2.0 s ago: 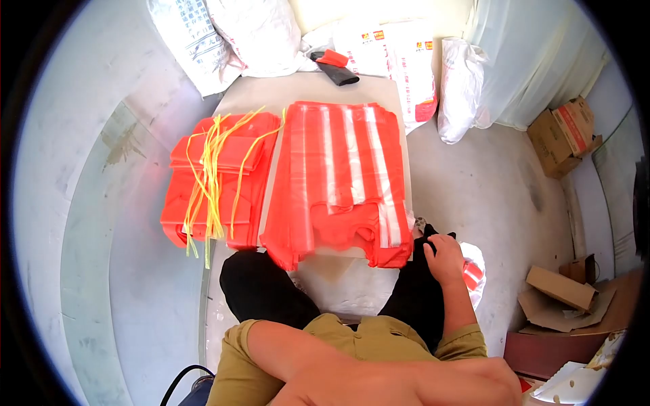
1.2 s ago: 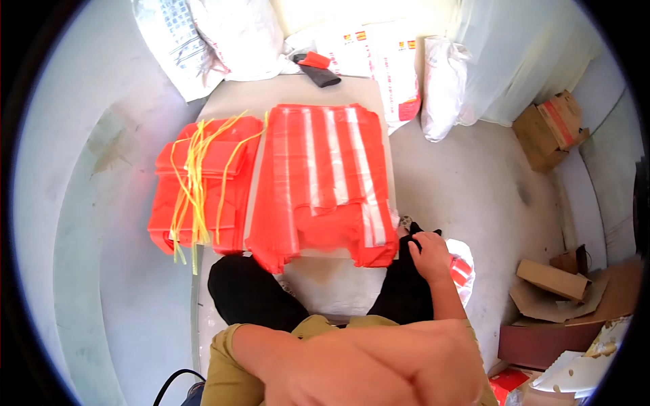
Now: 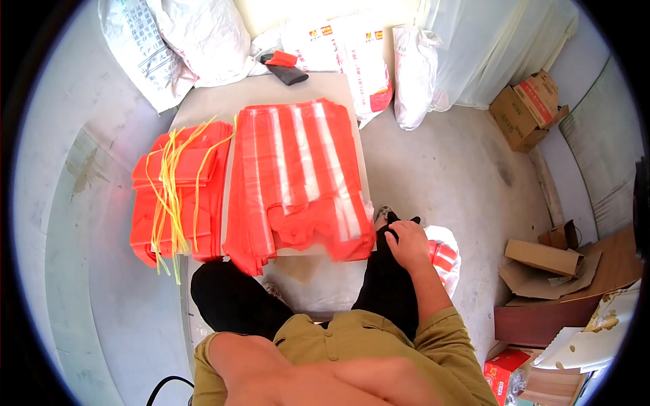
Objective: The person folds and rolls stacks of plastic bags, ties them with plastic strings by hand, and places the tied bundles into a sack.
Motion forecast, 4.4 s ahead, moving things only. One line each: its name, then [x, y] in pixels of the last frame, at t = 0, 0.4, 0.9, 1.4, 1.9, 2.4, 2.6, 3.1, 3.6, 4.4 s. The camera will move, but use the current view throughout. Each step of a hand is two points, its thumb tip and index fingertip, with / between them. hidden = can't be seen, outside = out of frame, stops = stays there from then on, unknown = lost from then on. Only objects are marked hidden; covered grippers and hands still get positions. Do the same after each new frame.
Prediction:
red and white striped plastic bag bundle: [302, 168] [302, 168] [302, 168] [302, 168] [302, 168] [302, 168] [302, 168] [302, 168] [284, 159] [276, 162]
right hand: [389, 233]/[392, 229] [390, 234]/[393, 230] [392, 235]/[395, 232] [393, 241]/[395, 236] [396, 240]/[398, 236] [393, 238]/[396, 233] [393, 237]/[396, 232] [327, 221]/[322, 214] [308, 189]/[306, 181] [300, 187]/[297, 185]

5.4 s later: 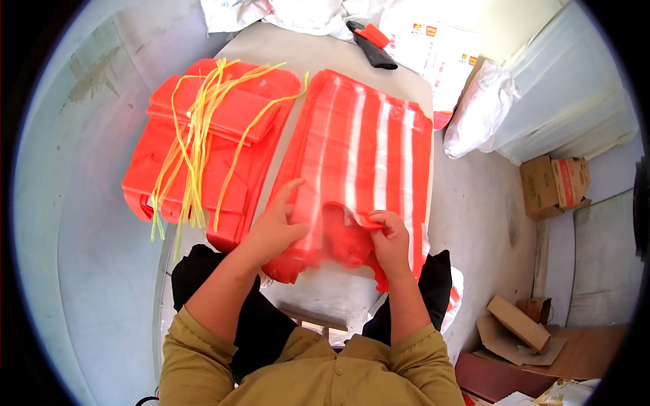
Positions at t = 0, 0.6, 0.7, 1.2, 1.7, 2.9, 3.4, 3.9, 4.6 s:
left hand: [307, 229]/[303, 184] [319, 217]/[317, 176] [331, 207]/[327, 169] [348, 194]/[354, 183] [342, 216]/[353, 210] [351, 205]/[351, 206] [351, 208]/[353, 206] [347, 222]/[359, 215] [347, 225]/[355, 218]
right hand: [373, 224]/[372, 219] [364, 243]/[355, 235] [362, 243]/[355, 236] [362, 240]/[357, 233] [367, 226]/[364, 216] [425, 201]/[428, 188] [421, 225]/[425, 209] [419, 240]/[421, 222] [393, 204]/[385, 189]

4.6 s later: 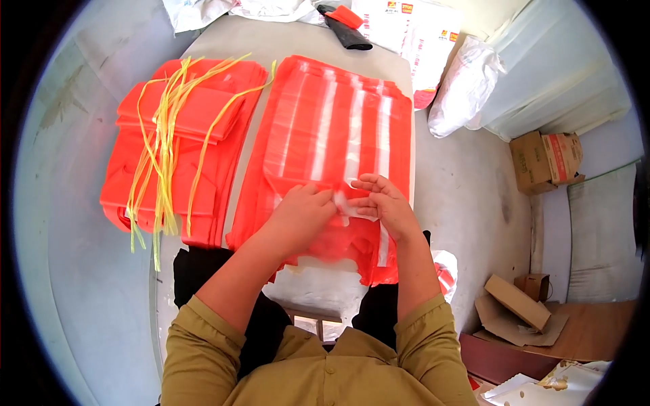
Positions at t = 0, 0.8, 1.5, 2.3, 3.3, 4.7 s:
red and white striped plastic bag bundle: [337, 142] [338, 139] [340, 138] [340, 137] [339, 136] [337, 165]
left hand: [321, 218]/[329, 211] [323, 218]/[325, 213] [333, 202]/[326, 197] [317, 204]/[329, 189] [299, 191]/[307, 178] [284, 191]/[272, 191]
right hand: [371, 192]/[361, 176] [342, 191]/[343, 175] [357, 198]/[354, 188] [350, 207]/[343, 192] [353, 197]/[344, 185] [387, 198]/[386, 184]

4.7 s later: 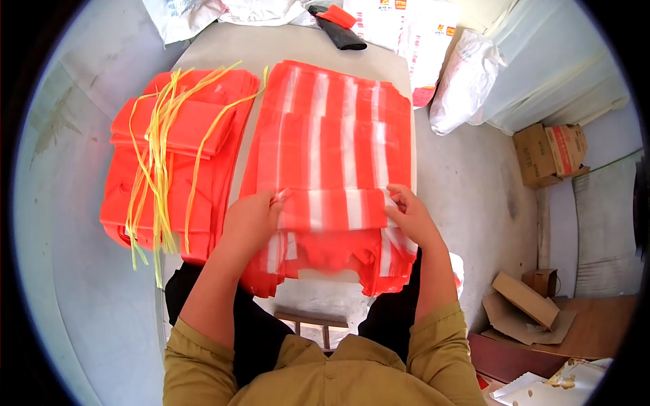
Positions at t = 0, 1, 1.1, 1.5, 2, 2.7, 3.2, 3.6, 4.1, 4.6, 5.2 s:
red and white striped plastic bag bundle: [333, 175] [331, 179] [333, 179] [338, 190] [337, 195] [335, 195] [329, 194] [328, 196] [330, 193] [328, 204] [340, 196]
left hand: [279, 205]/[268, 205] [267, 224]/[278, 199] [266, 221]/[279, 196] [268, 218]/[269, 206] [275, 185]/[266, 188] [272, 185]/[260, 179] [273, 186]/[259, 179] [276, 193]/[258, 172] [284, 225]/[295, 189] [278, 199]/[276, 171] [304, 204]/[316, 184]
right hand: [387, 206]/[386, 191] [390, 229]/[388, 210] [392, 226]/[388, 207] [410, 234]/[405, 225] [401, 193]/[404, 187] [396, 198]/[403, 185] [366, 189]/[373, 165] [362, 230]/[355, 197] [372, 221]/[358, 192] [385, 201]/[383, 180] [368, 213]/[364, 187]

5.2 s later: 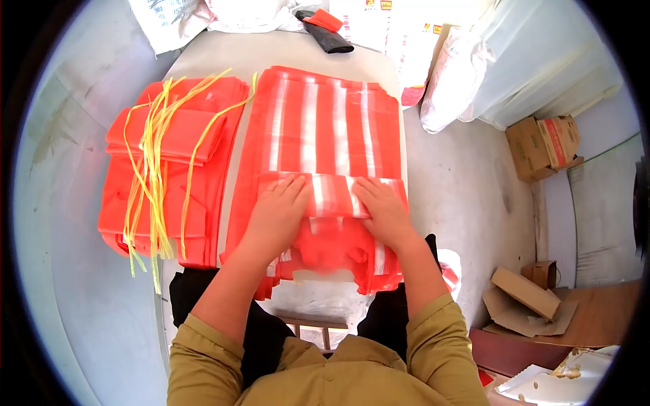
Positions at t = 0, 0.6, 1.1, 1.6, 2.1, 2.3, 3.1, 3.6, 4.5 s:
red and white striped plastic bag bundle: [331, 196] [344, 212] [340, 214] [336, 213] [335, 215] [336, 214] [345, 219] [342, 215] [320, 221]
yellow plastic string: [196, 147] [196, 147] [196, 147] [196, 147] [196, 147] [196, 147] [196, 147] [196, 147] [285, 180]
left hand: [296, 206]/[307, 185] [316, 238]/[318, 220] [318, 248]/[318, 206] [310, 253]/[319, 213] [310, 256]/[316, 215] [310, 255]/[316, 214] [320, 265]/[330, 228] [291, 231]/[290, 207] [293, 195]/[317, 207]
right hand: [359, 211]/[355, 186] [383, 176]/[386, 149] [352, 216]/[365, 189] [350, 180]/[365, 159] [330, 220]/[328, 194] [331, 215]/[327, 190] [353, 221]/[374, 196] [338, 222]/[364, 190] [325, 211]/[359, 184]

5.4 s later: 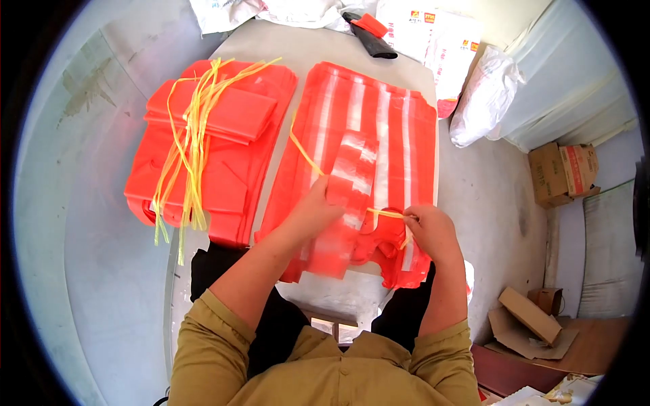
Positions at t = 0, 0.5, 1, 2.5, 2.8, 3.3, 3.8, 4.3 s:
yellow plastic string: [368, 210] [374, 203] [373, 204] [333, 179] [348, 192] [341, 189] [344, 193] [351, 194]
left hand: [344, 207]/[340, 181] [333, 206]/[327, 173] [326, 196]/[317, 182] [343, 196]/[341, 191] [342, 193]/[340, 192] [310, 184]/[309, 183] [315, 187]/[306, 195] [340, 178]/[345, 189]
right hand: [408, 218]/[409, 214] [430, 202]/[432, 199] [390, 208]/[392, 207] [353, 197]/[349, 188] [355, 201]/[354, 195] [367, 197]/[366, 185] [375, 200]/[374, 190] [370, 183]/[358, 195]

